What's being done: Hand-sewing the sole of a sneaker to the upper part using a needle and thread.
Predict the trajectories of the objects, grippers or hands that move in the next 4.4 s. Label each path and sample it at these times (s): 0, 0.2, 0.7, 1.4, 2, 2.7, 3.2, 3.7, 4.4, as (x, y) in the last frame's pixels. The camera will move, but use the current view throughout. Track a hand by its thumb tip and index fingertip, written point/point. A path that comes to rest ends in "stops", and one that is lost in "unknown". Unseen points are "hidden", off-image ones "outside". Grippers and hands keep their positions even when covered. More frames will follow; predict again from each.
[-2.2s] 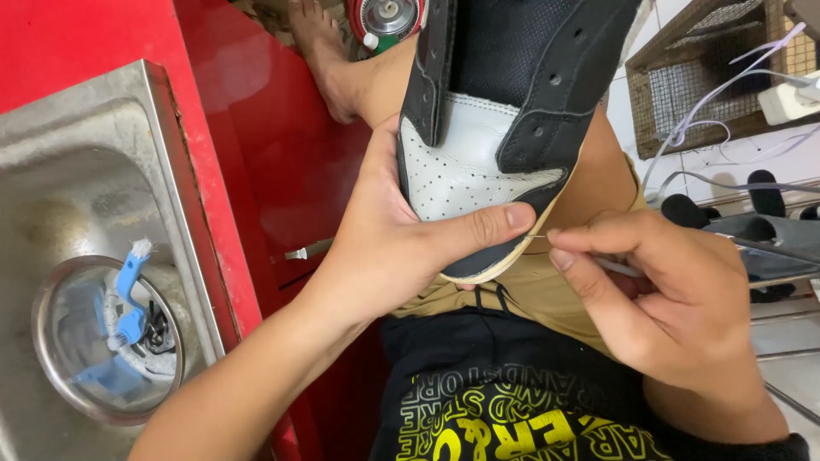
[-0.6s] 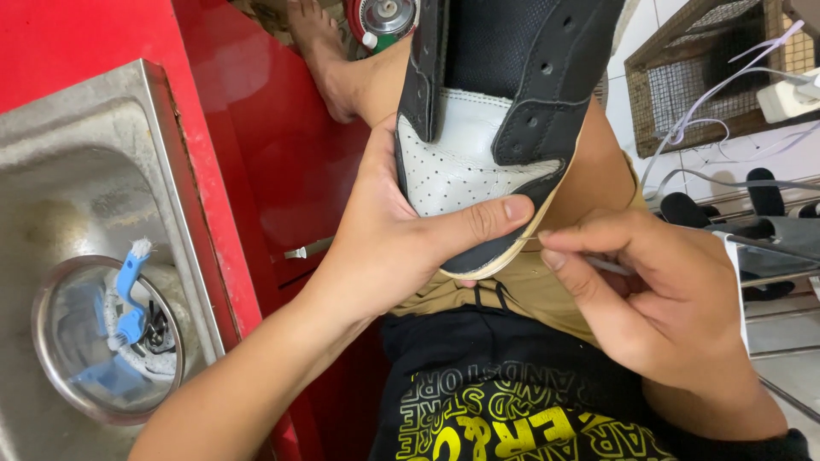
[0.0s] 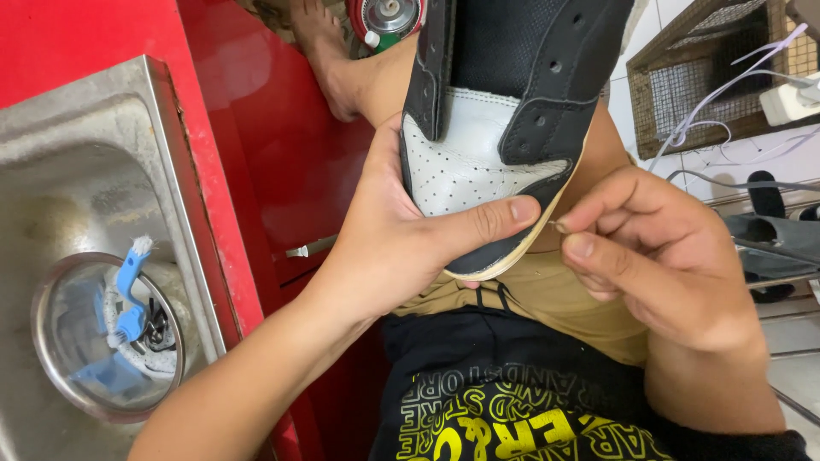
black and grey sneaker: (487, 97) (488, 96) (495, 110) (497, 112) (495, 109) stops
thin metal sewing needle tool: (577, 238) (594, 247) (575, 273) (604, 219) (596, 262) (628, 257) (599, 267) (590, 268) (587, 268)
left hand: (525, 211)/(458, 110) (527, 210)/(459, 105) (537, 213)/(445, 119) (539, 220)/(448, 124) (537, 209)/(465, 142) (540, 212)/(475, 148) (538, 211)/(468, 145) (536, 209)/(471, 143) (543, 211)/(479, 156)
right hand: (578, 246)/(572, 231) (566, 256)/(577, 235) (551, 251)/(551, 250) (579, 225)/(598, 210) (598, 245)/(583, 251) (613, 247)/(604, 222) (605, 251)/(587, 244) (610, 258)/(578, 244) (626, 239)/(576, 242)

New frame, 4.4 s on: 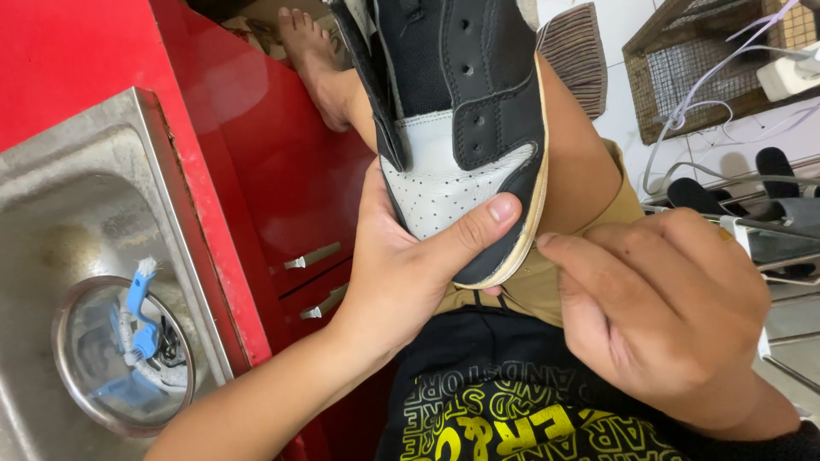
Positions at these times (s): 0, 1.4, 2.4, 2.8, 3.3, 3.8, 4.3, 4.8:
thin metal sewing needle tool: (561, 262) (561, 261) (566, 261) (576, 259) (571, 257) (600, 233) (573, 232) (573, 234)
right hand: (596, 231)/(548, 238) (586, 234)/(546, 242) (596, 221)/(555, 236) (573, 236)/(557, 245) (569, 234)/(552, 243) (612, 208)/(586, 219) (571, 227)/(560, 225) (566, 228)/(555, 227)

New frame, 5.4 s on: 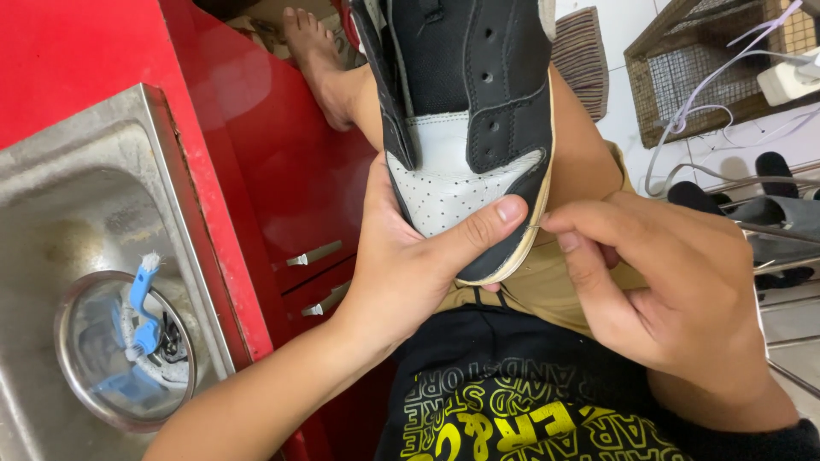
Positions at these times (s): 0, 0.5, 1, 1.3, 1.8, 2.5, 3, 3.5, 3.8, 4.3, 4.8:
black and grey sneaker: (463, 113) (469, 118) (459, 109) (458, 110) (461, 111) (458, 105) (461, 111) (469, 123) (469, 124) (467, 127) (476, 130)
thin metal sewing needle tool: (574, 230) (576, 231) (582, 232) (576, 229) (572, 230) (583, 234) (580, 253) (584, 241) (574, 265) (557, 252) (603, 216)
left hand: (508, 208)/(443, 143) (514, 214)/(440, 147) (511, 207)/(454, 154) (511, 207)/(453, 156) (505, 206)/(443, 141) (506, 202)/(457, 145) (508, 208)/(440, 143) (519, 219)/(433, 137) (521, 217)/(437, 142) (518, 216)/(423, 144) (531, 224)/(431, 144)
right hand: (569, 221)/(556, 226) (570, 223)/(553, 226) (578, 220)/(565, 225) (565, 217)/(559, 222) (565, 218)/(547, 221) (568, 225)/(564, 225) (538, 239)/(549, 227) (542, 216)/(553, 221) (541, 235)/(552, 237) (553, 222)/(552, 245) (572, 227)/(583, 237)

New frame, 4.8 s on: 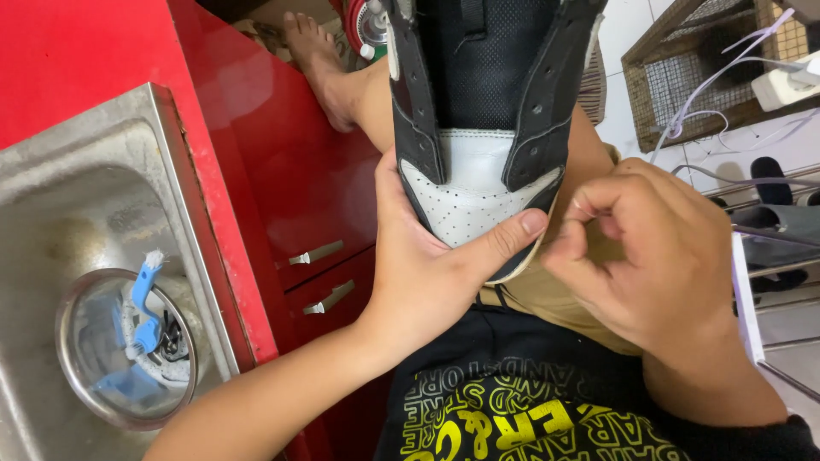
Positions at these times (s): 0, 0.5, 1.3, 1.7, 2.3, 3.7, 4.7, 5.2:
black and grey sneaker: (479, 129) (478, 123) (468, 112) (457, 102) stops
thin metal sewing needle tool: (602, 215) (611, 227) (586, 248) (575, 271) (548, 275) (538, 286) stops
left hand: (533, 220)/(436, 143) (529, 220)/(439, 141) (516, 209)/(439, 144) (507, 197)/(471, 135) (506, 197)/(466, 123) (506, 201)/(458, 131) (505, 199)/(457, 126) (506, 199)/(466, 128)
right hand: (571, 226)/(583, 235) (527, 252)/(559, 207) (495, 305)/(548, 247) (574, 268)/(576, 273) (533, 268)/(524, 255) (533, 266)/(513, 258) stops

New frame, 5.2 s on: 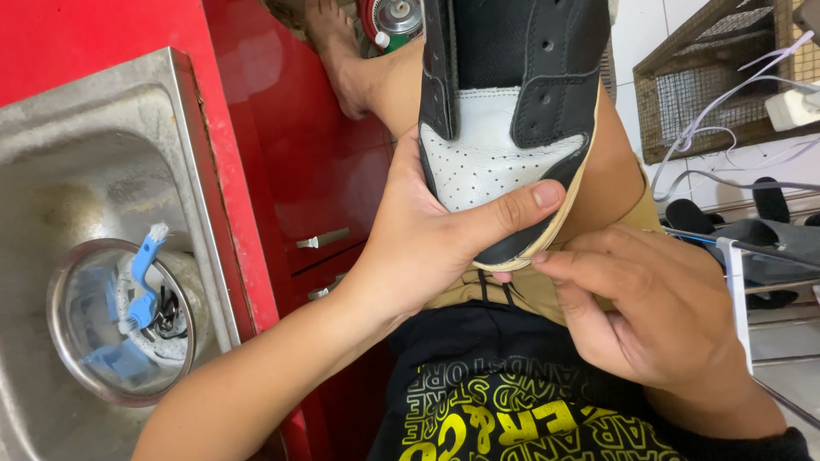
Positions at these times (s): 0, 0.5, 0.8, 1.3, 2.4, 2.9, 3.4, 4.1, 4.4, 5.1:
thin metal sewing needle tool: (570, 282) (569, 282) (568, 278) (569, 281) (553, 302) (557, 277) (528, 293) (532, 294) (515, 301) (497, 289)
left hand: (550, 190)/(504, 118) (553, 190)/(510, 119) (550, 190)/(500, 120) (552, 191)/(503, 118) (554, 204)/(470, 120) (550, 188)/(507, 122) (551, 186)/(515, 120) (548, 197)/(459, 118) (547, 207)/(443, 112) (541, 205)/(435, 104)
right hand: (561, 263)/(546, 256) (555, 265)/(545, 259) (554, 260)/(544, 254) (560, 255)/(541, 253) (542, 286)/(534, 294) (525, 276)/(544, 251) (521, 264)/(509, 257) (518, 273)/(518, 256) (516, 288)/(517, 272) (500, 286)/(531, 257)

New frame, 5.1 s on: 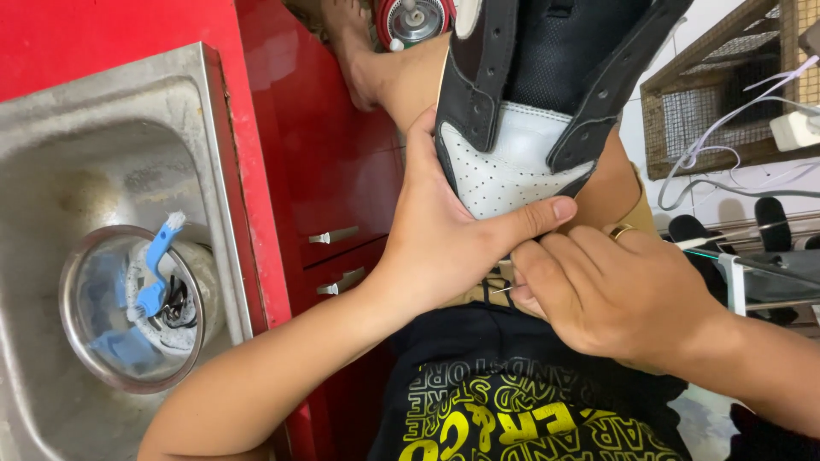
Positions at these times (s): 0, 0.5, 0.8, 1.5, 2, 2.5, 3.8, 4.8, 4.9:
black and grey sneaker: (530, 109) (525, 104) (525, 95) (499, 91) (499, 88) (497, 95) (500, 84) stops
thin metal sewing needle tool: (511, 288) (527, 289) (569, 289) (557, 316) (572, 287) (542, 305) (595, 266) (510, 282) (508, 279)
left hand: (561, 207)/(459, 109) (562, 205)/(465, 119) (561, 197)/(475, 119) (549, 177)/(526, 126) (544, 176)/(466, 118) (541, 179)/(455, 115) (537, 177)/(474, 107) (535, 182)/(451, 111) (538, 183)/(448, 111)
right hand: (514, 285)/(544, 259) (523, 270)/(550, 251) (570, 271)/(587, 278) (541, 264)/(525, 250) (525, 249)/(549, 237) (529, 261)/(542, 251) (586, 254)/(599, 262) (516, 265)/(552, 240) (522, 256)/(564, 242)

